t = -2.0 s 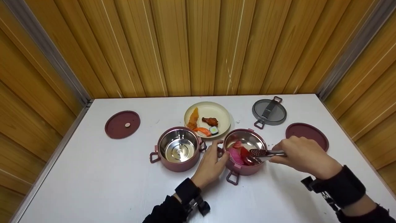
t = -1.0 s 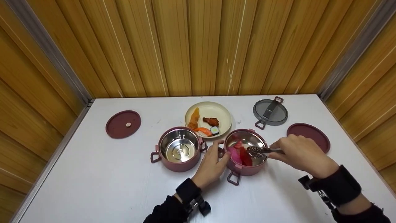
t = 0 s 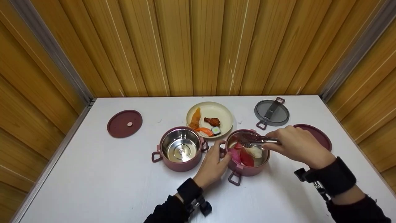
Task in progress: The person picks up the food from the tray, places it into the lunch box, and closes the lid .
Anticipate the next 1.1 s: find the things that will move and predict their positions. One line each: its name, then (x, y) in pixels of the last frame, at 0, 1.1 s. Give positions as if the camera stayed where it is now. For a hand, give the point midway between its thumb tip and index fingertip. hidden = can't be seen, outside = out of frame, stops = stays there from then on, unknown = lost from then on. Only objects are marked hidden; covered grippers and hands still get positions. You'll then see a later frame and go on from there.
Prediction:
metal tongs: (259, 140) (234, 125)
right hand: (268, 148) (242, 131)

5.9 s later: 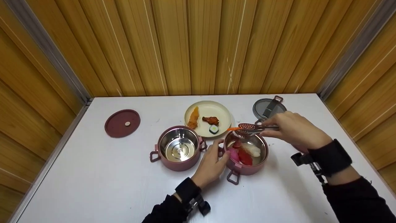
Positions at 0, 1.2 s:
orange salmon sushi: (236, 129) (237, 140)

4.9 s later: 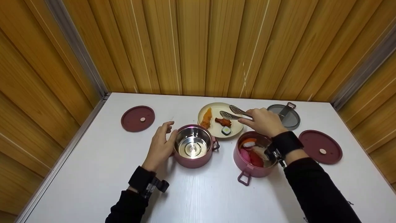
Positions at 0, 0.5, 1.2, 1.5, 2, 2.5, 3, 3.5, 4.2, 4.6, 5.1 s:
metal tongs: (239, 115) (237, 119) (236, 121) (237, 119) (239, 116) (224, 125) (207, 140) (202, 146) (202, 146) (203, 144) (216, 123)
brown chicken drumstick: (223, 122) (223, 122) (224, 122) (225, 120) (223, 116) (207, 124) (194, 140) (189, 148) (189, 149) stops
left hand: (179, 129) (181, 133) (182, 135) (182, 134) (181, 135) stops
right hand: (245, 121) (242, 124) (242, 125) (244, 124) (244, 121) (231, 131) (216, 146) (210, 153) (210, 154) (210, 149) (223, 128)

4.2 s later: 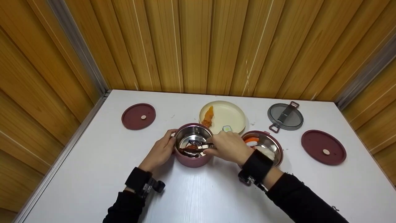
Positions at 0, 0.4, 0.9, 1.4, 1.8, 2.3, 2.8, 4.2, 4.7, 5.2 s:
metal tongs: (204, 146) (204, 143) (218, 122) (234, 121) (235, 127) (235, 128) (235, 127) (218, 126) (207, 136) (205, 139)
cucumber maki roll: (227, 129) (227, 129) (227, 129) (227, 129) (227, 129) (229, 129) (229, 128) (207, 126) (197, 135) (196, 139)
right hand: (211, 154) (212, 149) (225, 128) (242, 129) (246, 135) (246, 136) (246, 134) (225, 132) (215, 142) (215, 145)

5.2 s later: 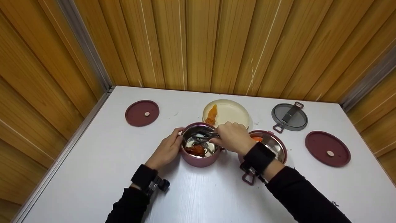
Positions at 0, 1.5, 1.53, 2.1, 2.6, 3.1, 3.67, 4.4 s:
metal tongs: (209, 137) (221, 111) (221, 111) (220, 117) (224, 119) (224, 120) (228, 119) (228, 118)
golden fried chicken piece: (210, 120) (210, 120) (210, 120) (210, 120) (213, 121) (214, 120) (218, 119) (212, 112)
right hand: (218, 144) (228, 120) (228, 120) (228, 124) (233, 126) (234, 129) (235, 126) (234, 125)

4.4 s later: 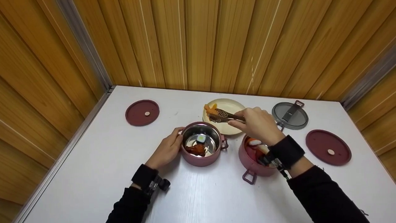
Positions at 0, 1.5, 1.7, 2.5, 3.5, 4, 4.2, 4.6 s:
metal tongs: (228, 117) (210, 138) (210, 140) (209, 141) (221, 110) (221, 112) (220, 112) (223, 114)
golden fried chicken piece: (212, 111) (195, 139) (196, 142) stops
right hand: (234, 124) (220, 142) (221, 145) (219, 147) (230, 119) stops

